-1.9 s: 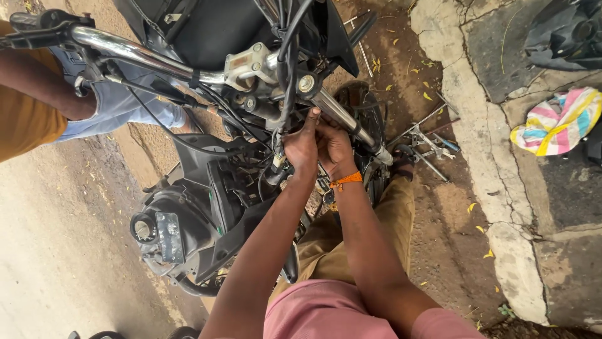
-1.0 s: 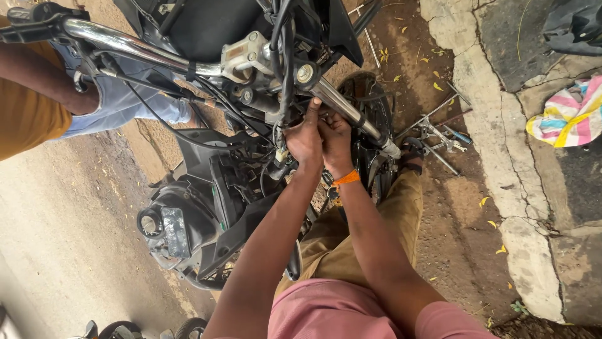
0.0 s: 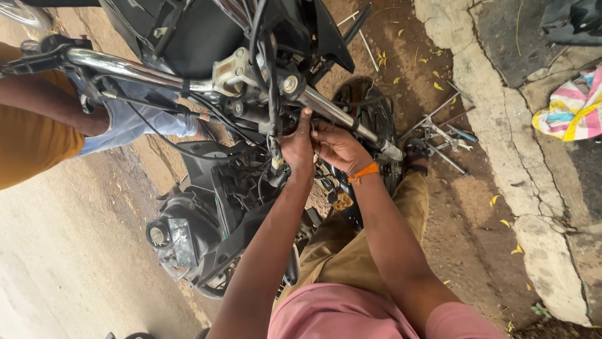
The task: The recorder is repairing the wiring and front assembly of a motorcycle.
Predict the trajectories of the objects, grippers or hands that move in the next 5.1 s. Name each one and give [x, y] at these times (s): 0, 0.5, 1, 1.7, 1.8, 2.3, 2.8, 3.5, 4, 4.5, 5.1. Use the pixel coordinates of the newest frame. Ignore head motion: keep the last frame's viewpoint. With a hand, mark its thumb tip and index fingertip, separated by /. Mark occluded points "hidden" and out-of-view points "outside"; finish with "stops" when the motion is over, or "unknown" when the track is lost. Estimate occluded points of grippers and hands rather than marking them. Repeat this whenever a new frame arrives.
left hand: [308, 108]/[295, 119] [315, 108]/[302, 119] [317, 111]/[315, 136] [314, 113]/[302, 124] [316, 111]/[316, 126] [319, 108]/[316, 132] [316, 106]/[316, 134] [314, 105]/[314, 123] [311, 105]/[310, 121] [312, 107]/[310, 115] [314, 104]/[314, 115]
right hand: [316, 131]/[311, 130] [313, 122]/[322, 108] [320, 121]/[319, 117] [317, 135]/[315, 122] [312, 136]/[313, 123] [324, 120]/[315, 121] [323, 124]/[324, 114] [321, 119]/[319, 110] [319, 118]/[317, 109] [319, 116]/[314, 110] [333, 112]/[317, 113]

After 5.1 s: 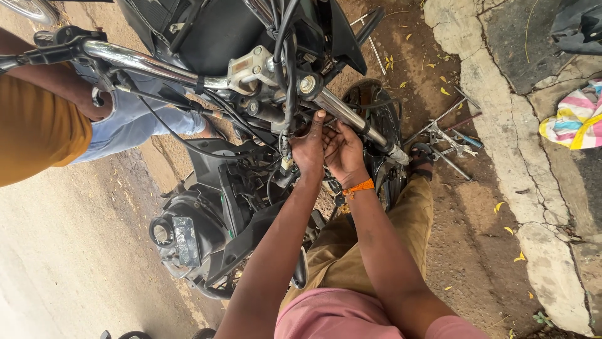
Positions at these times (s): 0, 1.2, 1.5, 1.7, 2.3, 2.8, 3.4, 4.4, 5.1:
black motorcycle wiring bundle: [325, 132] [326, 134] [330, 134] [328, 134] [327, 134] [335, 140] stops
left hand: [323, 113]/[323, 123] [324, 115]/[319, 129] [327, 117]/[321, 125] [327, 118]/[317, 123] [326, 117]/[317, 125] [334, 125]/[332, 145] [337, 124]/[336, 147] [327, 114]/[329, 132] [329, 118]/[328, 146]
right hand: [342, 121]/[326, 121] [331, 131]/[322, 121] [321, 129]/[320, 124] [324, 126]/[324, 125] [327, 121]/[323, 119] [335, 125]/[332, 120] [334, 127]/[334, 121] [343, 127]/[335, 126] [332, 133]/[327, 122]

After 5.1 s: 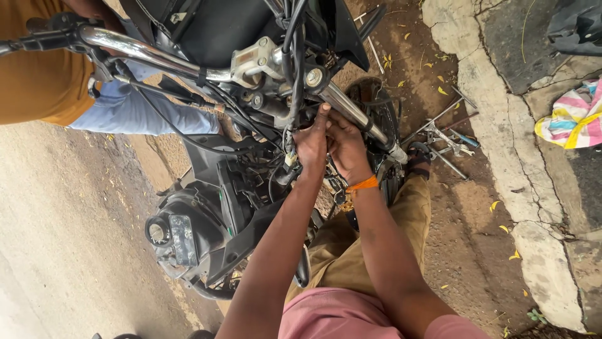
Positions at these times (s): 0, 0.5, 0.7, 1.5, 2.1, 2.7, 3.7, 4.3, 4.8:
left hand: [326, 107]/[326, 137] [325, 108]/[323, 137] [326, 108]/[328, 135] [328, 110]/[311, 131] [321, 110]/[320, 125] [320, 111]/[319, 121] [323, 110]/[322, 132] [325, 110]/[315, 119] [321, 109]/[306, 108]

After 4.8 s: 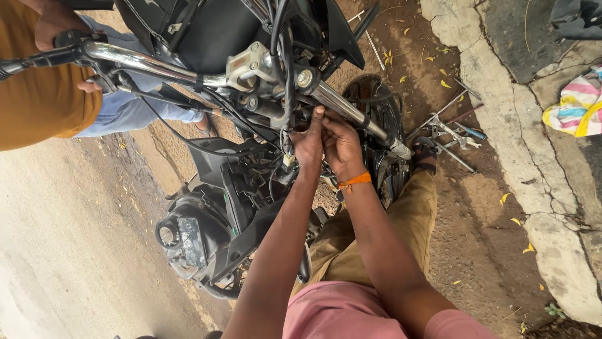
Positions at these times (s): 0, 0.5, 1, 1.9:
black motorcycle wiring bundle: [324, 128] [319, 124] [320, 125] [338, 124]
left hand: [319, 111]/[303, 111] [311, 114]/[318, 123] [313, 117]/[315, 116] [326, 118]/[327, 118]
right hand: [327, 120]/[326, 113] [322, 124]/[329, 126] [332, 122]/[317, 121] [352, 121]/[343, 124]

